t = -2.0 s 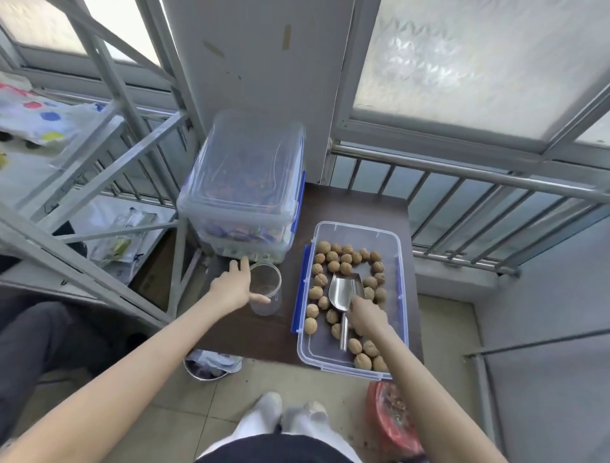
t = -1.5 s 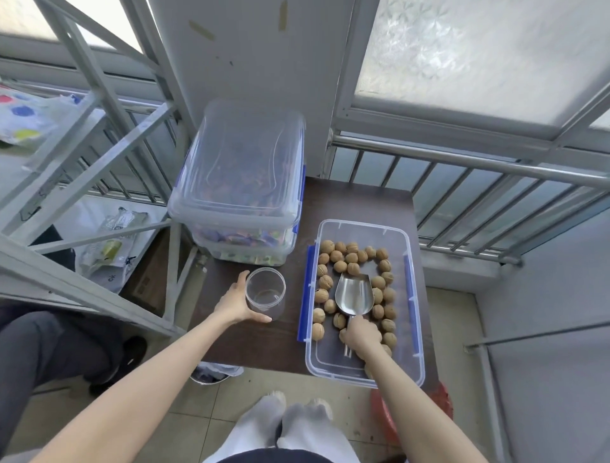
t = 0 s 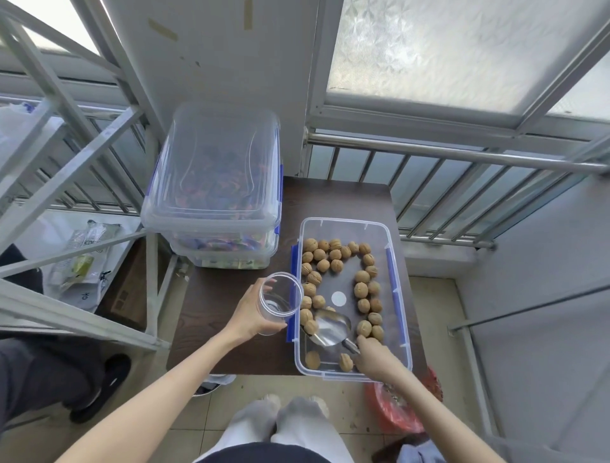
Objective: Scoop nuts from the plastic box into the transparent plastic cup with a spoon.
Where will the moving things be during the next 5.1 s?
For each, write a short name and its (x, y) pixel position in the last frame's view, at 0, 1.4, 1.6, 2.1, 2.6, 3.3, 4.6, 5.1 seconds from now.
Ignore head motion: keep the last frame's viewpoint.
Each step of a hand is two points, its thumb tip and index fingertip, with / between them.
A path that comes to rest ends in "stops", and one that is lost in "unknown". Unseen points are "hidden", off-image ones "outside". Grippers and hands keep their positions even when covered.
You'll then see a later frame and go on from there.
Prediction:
transparent plastic cup: (279, 299) (291, 265) (291, 266) (287, 265) (289, 267) (314, 266) (298, 257) (299, 257)
metal scoop: (332, 330) (349, 273) (347, 272) (325, 262) (355, 325) (365, 346) (351, 259) (359, 259)
left hand: (287, 326)/(280, 285) (292, 295)/(287, 253) (294, 293)/(288, 253) (294, 291)/(290, 253) (294, 296)/(284, 260) (307, 296)/(309, 253) (295, 290)/(291, 247) (298, 288)/(292, 250)
right hand: (352, 354)/(359, 353) (365, 310)/(365, 308) (379, 307)/(380, 305) (359, 271)/(365, 276) (377, 334)/(390, 333) (380, 362)/(378, 358) (353, 290)/(353, 295) (381, 295)/(381, 294)

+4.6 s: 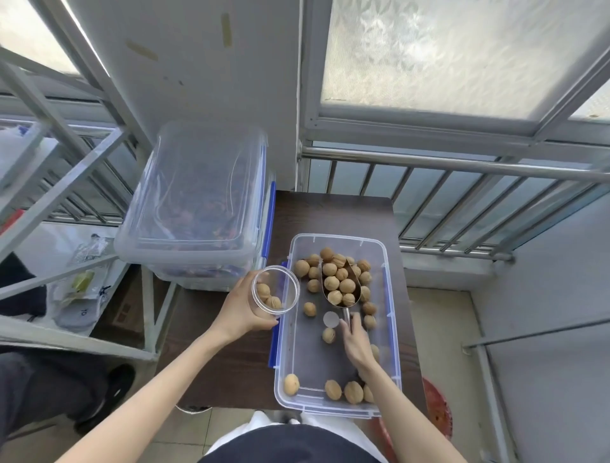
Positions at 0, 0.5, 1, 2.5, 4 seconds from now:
metal scoop: (341, 285) (342, 293) (301, 296) (315, 304) (320, 303)
right hand: (343, 319)/(344, 324) (366, 334)/(366, 332) (334, 303)/(346, 306) (322, 329)/(328, 328) (359, 332)/(362, 334)

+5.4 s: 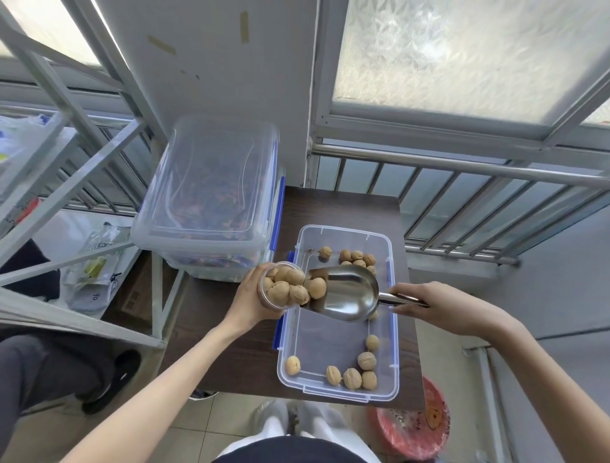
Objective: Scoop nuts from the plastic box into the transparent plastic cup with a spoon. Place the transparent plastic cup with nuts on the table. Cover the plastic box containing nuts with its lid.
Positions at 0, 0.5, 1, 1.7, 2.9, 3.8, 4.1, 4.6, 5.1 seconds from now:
transparent plastic cup: (280, 287) (279, 286) (278, 282) (278, 283) (261, 289) (244, 309) stops
metal scoop: (344, 293) (345, 291) (349, 295) (352, 273) (352, 263) (332, 293) stops
left hand: (290, 307)/(281, 269) (290, 308)/(282, 271) (287, 304)/(274, 265) (287, 309)/(274, 266) (281, 312)/(258, 278) (268, 332)/(237, 300) (233, 335)/(233, 300) (207, 238)/(199, 231) (189, 194)/(161, 189)
right hand: (391, 307)/(396, 306) (391, 305)/(392, 305) (393, 316)/(390, 315) (397, 291)/(389, 289) (387, 284)/(390, 290) (333, 329)/(349, 311) (329, 324)/(335, 319) (282, 220)/(292, 225) (244, 195)/(256, 175)

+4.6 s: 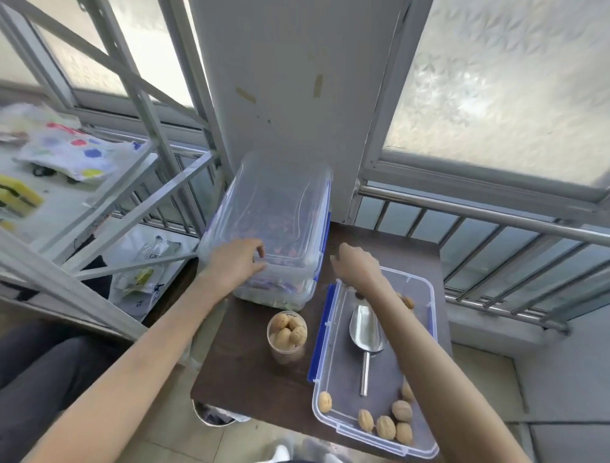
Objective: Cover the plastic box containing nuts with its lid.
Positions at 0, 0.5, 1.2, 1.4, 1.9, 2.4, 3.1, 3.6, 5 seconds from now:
clear plastic box lid: (273, 212) (271, 210) (300, 202) (364, 235) (385, 343) (382, 350) stops
left hand: (266, 261)/(259, 254) (252, 220)/(227, 212) (279, 187)/(242, 188) (330, 214)/(294, 214) (347, 307)/(330, 303) (343, 320)/(327, 321) (327, 324)/(325, 314) (333, 321)/(320, 318) (344, 296)/(325, 293)
right hand: (334, 253)/(342, 259) (300, 226)/(312, 209) (334, 208)/(353, 194) (395, 232)/(421, 219) (425, 341)/(444, 320) (413, 355)/(435, 331) (410, 355)/(435, 329) (410, 354)/(431, 331) (430, 342)/(429, 308)

